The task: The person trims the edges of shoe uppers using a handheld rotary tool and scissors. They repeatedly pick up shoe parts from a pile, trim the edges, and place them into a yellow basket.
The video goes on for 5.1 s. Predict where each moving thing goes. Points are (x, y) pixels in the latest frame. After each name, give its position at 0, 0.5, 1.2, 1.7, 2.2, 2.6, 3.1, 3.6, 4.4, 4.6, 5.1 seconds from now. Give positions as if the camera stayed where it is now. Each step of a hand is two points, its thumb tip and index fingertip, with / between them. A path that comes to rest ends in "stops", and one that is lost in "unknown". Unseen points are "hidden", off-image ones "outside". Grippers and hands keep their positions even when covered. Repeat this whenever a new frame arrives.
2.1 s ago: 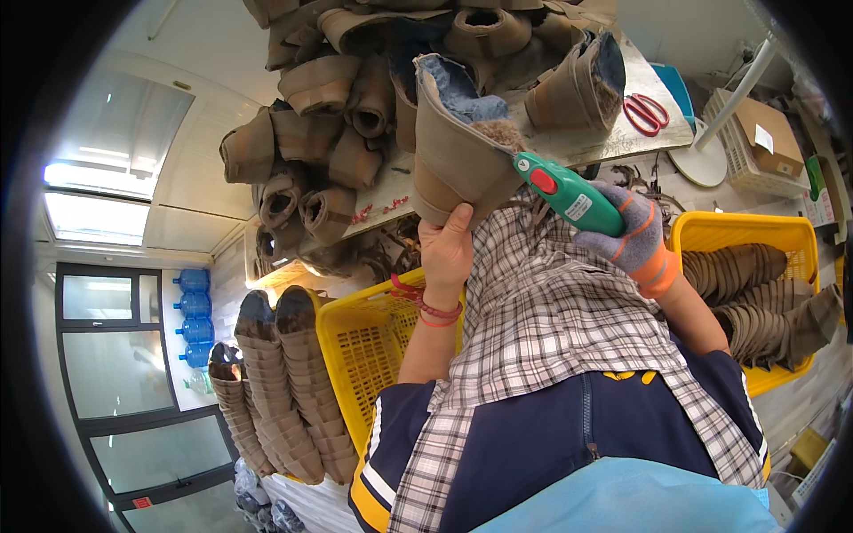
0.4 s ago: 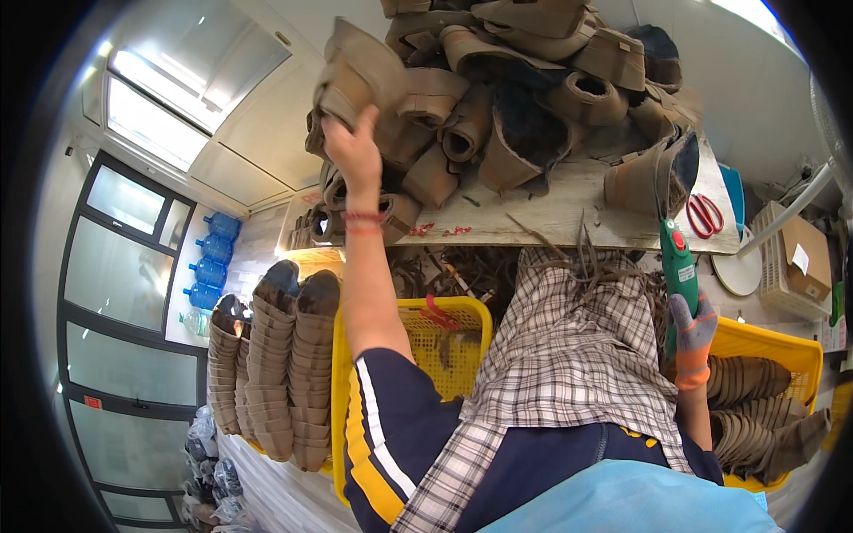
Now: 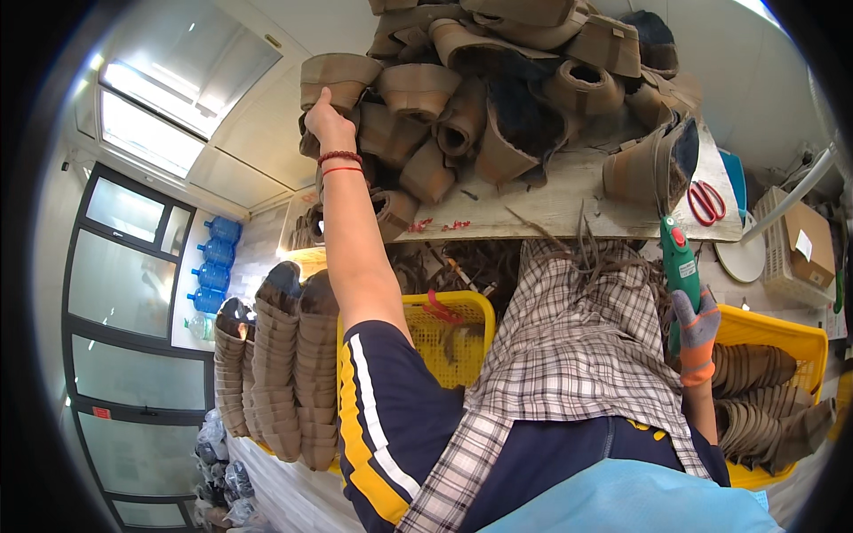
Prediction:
green electric cutter: (681, 264) (706, 267) (708, 268) (643, 265) (642, 270) (637, 274) (635, 270) (639, 267) (657, 252) (673, 241) (643, 291)
brown fur-lined shoe upper: (634, 173) (634, 173) (607, 151) (511, 191) (527, 201) (538, 206) (546, 194) (553, 190) (571, 193) (590, 202) (568, 224)
left hand: (322, 87)/(324, 92) (531, 168)/(533, 165) (588, 182)/(583, 154) (441, 181)/(463, 170) (462, 193)/(480, 181) (478, 194)/(498, 185) (494, 219)/(503, 190) (537, 260)/(538, 229) (564, 277)/(585, 261) (565, 282)/(580, 264) (537, 244)/(540, 214)
right hand: (676, 294)/(679, 285) (697, 293)/(699, 287) (698, 290)/(703, 284) (641, 295)/(668, 257) (638, 300)/(664, 261) (637, 305)/(660, 263) (629, 308)/(656, 263) (629, 310)/(652, 262) (646, 291)/(662, 261) (663, 280)/(673, 260) (638, 323)/(655, 290)

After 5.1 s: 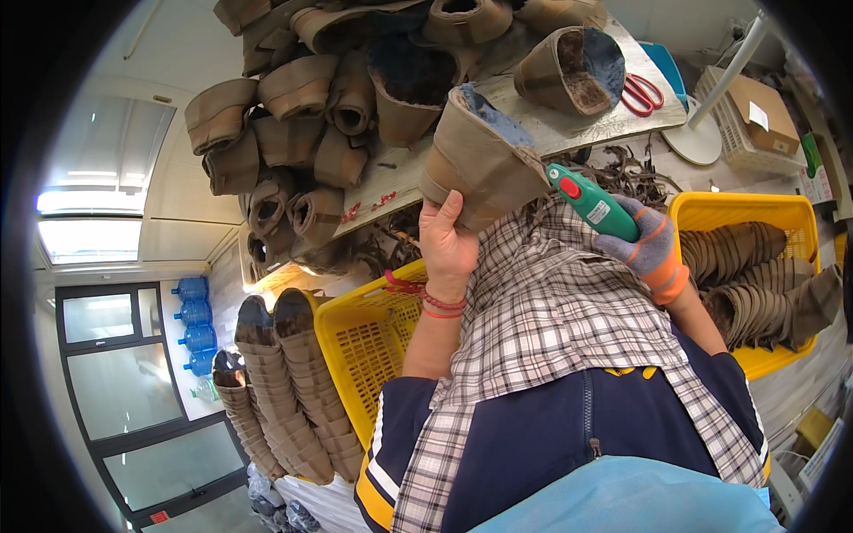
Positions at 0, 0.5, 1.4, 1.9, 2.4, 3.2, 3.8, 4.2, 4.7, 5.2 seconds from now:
green electric cutter: (592, 205) (616, 179) (641, 188) (644, 188) (654, 191) (661, 188) (649, 162) (598, 187) (594, 191) (591, 191)
brown fur-lined shoe upper: (482, 163) (494, 155) (490, 138) outside outside outside stops
brown fur-lined shoe upper: (570, 72) (570, 72) (570, 72) (570, 72) (570, 72) (569, 68) (510, 96) (450, 140) (466, 144) (475, 144)
left hand: (456, 194)/(451, 162) (497, 226)/(498, 212) (465, 193)/(473, 184) outside/(225, 1) outside (519, 81)/(513, 82) (438, 82)/(458, 73) (380, 138)/(399, 125) (403, 142)/(422, 130) (411, 140)/(434, 126)
right hand: (597, 241)/(605, 200) (614, 214)/(623, 188) (641, 219)/(651, 205) (643, 223)/(651, 207) (651, 224)/(658, 211) (656, 216)/(664, 204) (642, 194)/(664, 169) (603, 218)/(621, 173) (599, 226)/(619, 178) (601, 225)/(616, 175)

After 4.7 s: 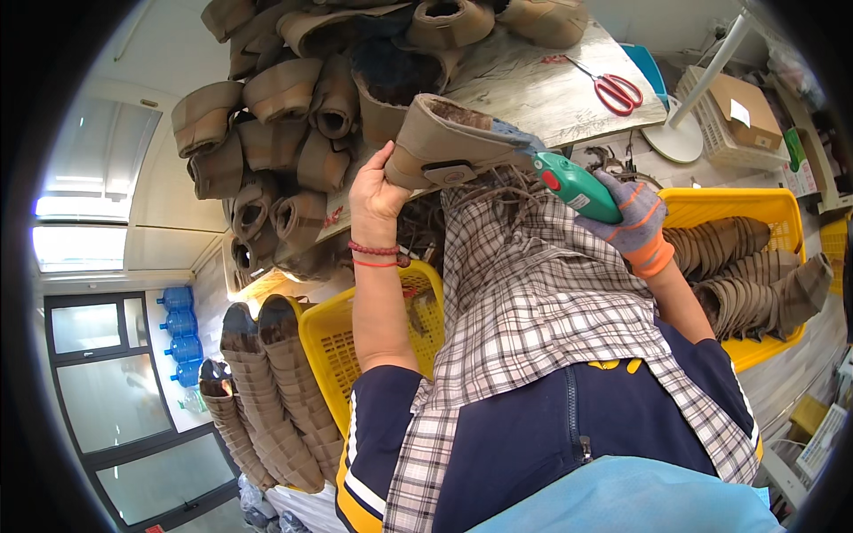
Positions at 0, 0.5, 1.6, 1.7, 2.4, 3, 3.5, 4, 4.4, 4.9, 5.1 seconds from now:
green electric cutter: (577, 187) (576, 185) (577, 168) (577, 168) (596, 145) (663, 108) (646, 84) (554, 82) (575, 67) (731, 165) (738, 266)
brown fur-lined shoe upper: (450, 143) (459, 142) (460, 110) (460, 110) (506, 134) (556, 151) (476, 222) (397, 229) (446, 211) (458, 229) (438, 238)
left hand: (387, 143)/(407, 131) (396, 140)/(419, 127) (480, 189)/(477, 172) (483, 191)/(482, 174) (504, 223)/(515, 209) (525, 181)/(530, 168) (454, 235)/(454, 219) (358, 270)/(352, 246) (386, 264)/(385, 236) (413, 258)/(406, 244) (351, 276)/(348, 258)
right hand: (582, 220)/(601, 173) (584, 219)/(598, 169) (573, 212)/(589, 168) (573, 210)/(589, 168) (593, 189)/(598, 169) (657, 123)/(661, 138) (636, 84)/(648, 99) (555, 102)/(573, 88) (574, 89)/(593, 83) (724, 174)/(721, 184) (728, 259)/(726, 266)

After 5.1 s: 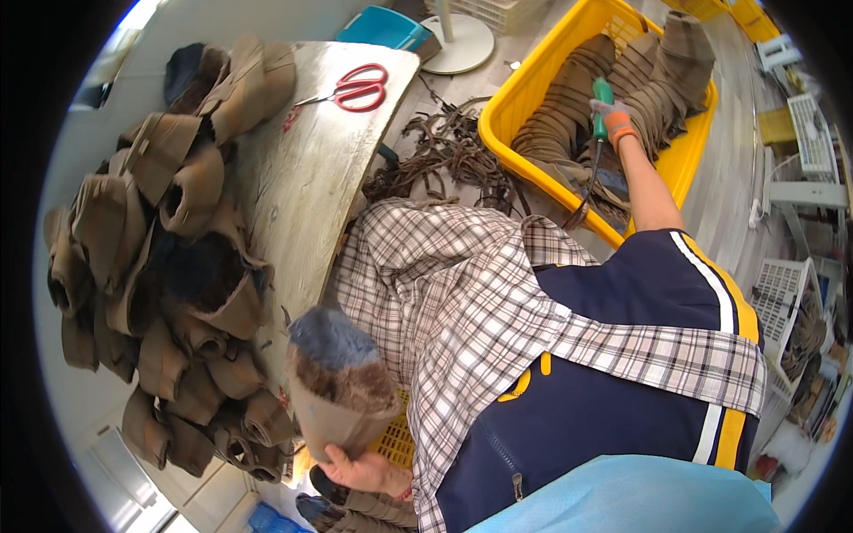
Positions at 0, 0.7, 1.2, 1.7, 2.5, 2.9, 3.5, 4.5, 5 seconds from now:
green electric cutter: (602, 99) (550, 170) stops
red-handled scissors: (345, 92) (345, 92) (347, 108) (370, 283) (385, 331) (380, 331) (390, 341) (365, 335) (358, 329)
brown fur-lined shoe upper: (340, 384) (288, 388) (397, 312) (407, 319) (408, 333) (409, 335) (409, 330) (407, 319) (404, 319)
left hand: (328, 449)/(315, 436) (295, 478)/(288, 459) (347, 371)/(358, 363) (376, 389)/(377, 368) (407, 398)/(401, 375) (408, 395)/(401, 377) (406, 391)/(402, 373) (400, 388)/(391, 362) (399, 391)/(393, 367)
right hand: (589, 99)/(593, 106) (503, 94)/(509, 80) (356, 87)/(361, 73) (400, 249)/(391, 230) (407, 310)/(401, 296) (417, 292)/(386, 285) (412, 298)/(392, 294) (387, 290)/(370, 283) (384, 282)/(368, 276)

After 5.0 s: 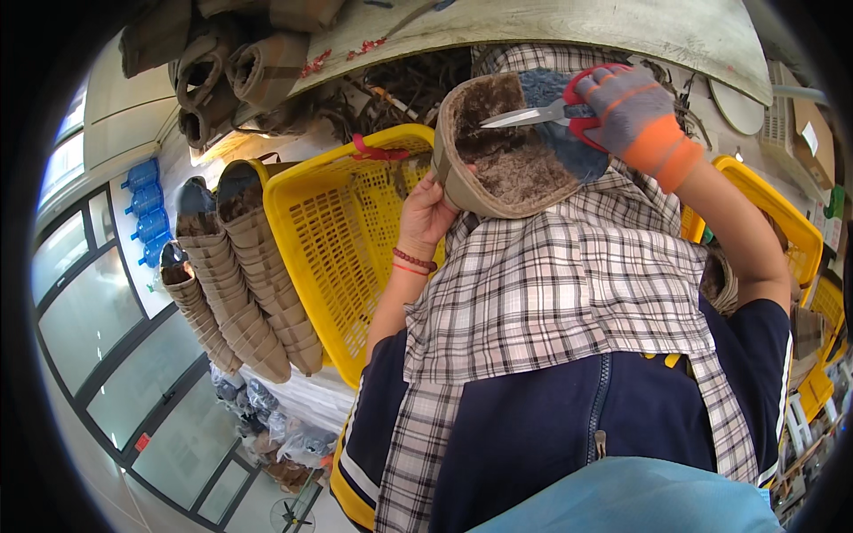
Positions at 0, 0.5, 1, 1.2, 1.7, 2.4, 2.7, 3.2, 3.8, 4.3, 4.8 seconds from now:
red-handled scissors: (560, 112) (741, 122) (705, 119) (692, 116) (632, 119) (598, 121) (533, 148) (513, 149) (532, 112) (521, 100) (614, 114)
brown fur-lined shoe upper: (513, 144) (632, 26) outside stops
brown fur-lined shoe upper: outside outside outside outside (399, 21) (490, 147) (482, 147) (482, 147) (490, 140) (492, 137) (463, 124)
left hand: (435, 185)/(452, 159) (575, 120)/(594, 110) outside outside (298, 89)/(316, 62) (397, 146)/(411, 152) (398, 144)/(421, 134) (402, 141)/(425, 133) (403, 132)/(424, 124) (406, 129)/(426, 117) (371, 136)/(386, 102)
right hand: (582, 115)/(581, 92) (674, 139)/(660, 90) (684, 109)/(679, 97) (665, 102)/(662, 94) (612, 132)/(627, 105) (609, 144)/(616, 113) (563, 154)/(556, 131) (554, 157)/(550, 137) (557, 114)/(557, 87) (548, 100)/(549, 78) (614, 132)/(631, 112)

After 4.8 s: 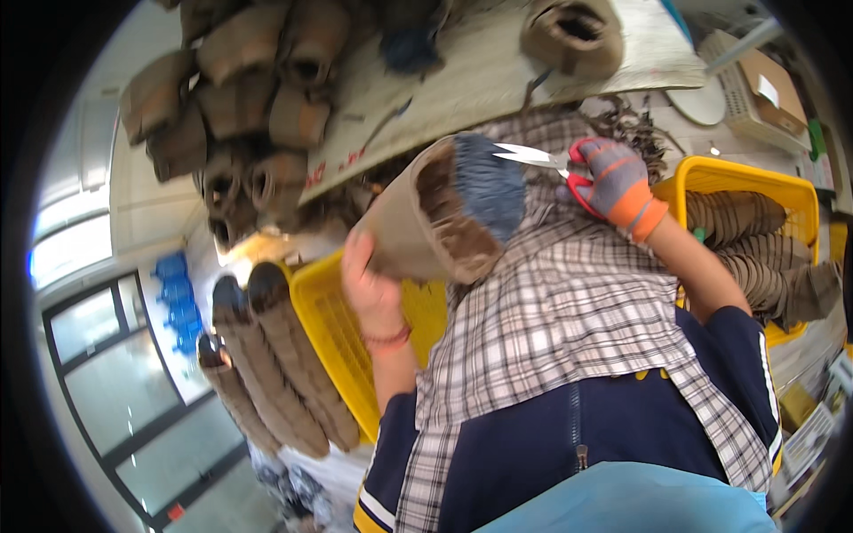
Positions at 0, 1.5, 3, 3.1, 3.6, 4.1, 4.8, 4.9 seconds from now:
red-handled scissors: (565, 164) (596, 167) (500, 203) (496, 203) (532, 187) (545, 208) (545, 208) (549, 198)
brown fur-lined shoe upper: (156, 93) (154, 94) (470, 206) (469, 207) (472, 208) stops
brown fur-lined shoe upper: (440, 211) (570, 19) hidden hidden hidden hidden hidden hidden
left hand: (366, 235)/(374, 204) (138, 124)/(142, 126) (409, 234)/(425, 217) (410, 235)/(425, 217) (412, 236)/(425, 218) stops
right hand: (570, 180)/(580, 157) (589, 182)/(604, 167) (527, 201)/(519, 183) (526, 199)/(518, 184) (546, 209)/(549, 173) (562, 217)/(568, 196) (556, 222)/(567, 197) (561, 219)/(570, 188)

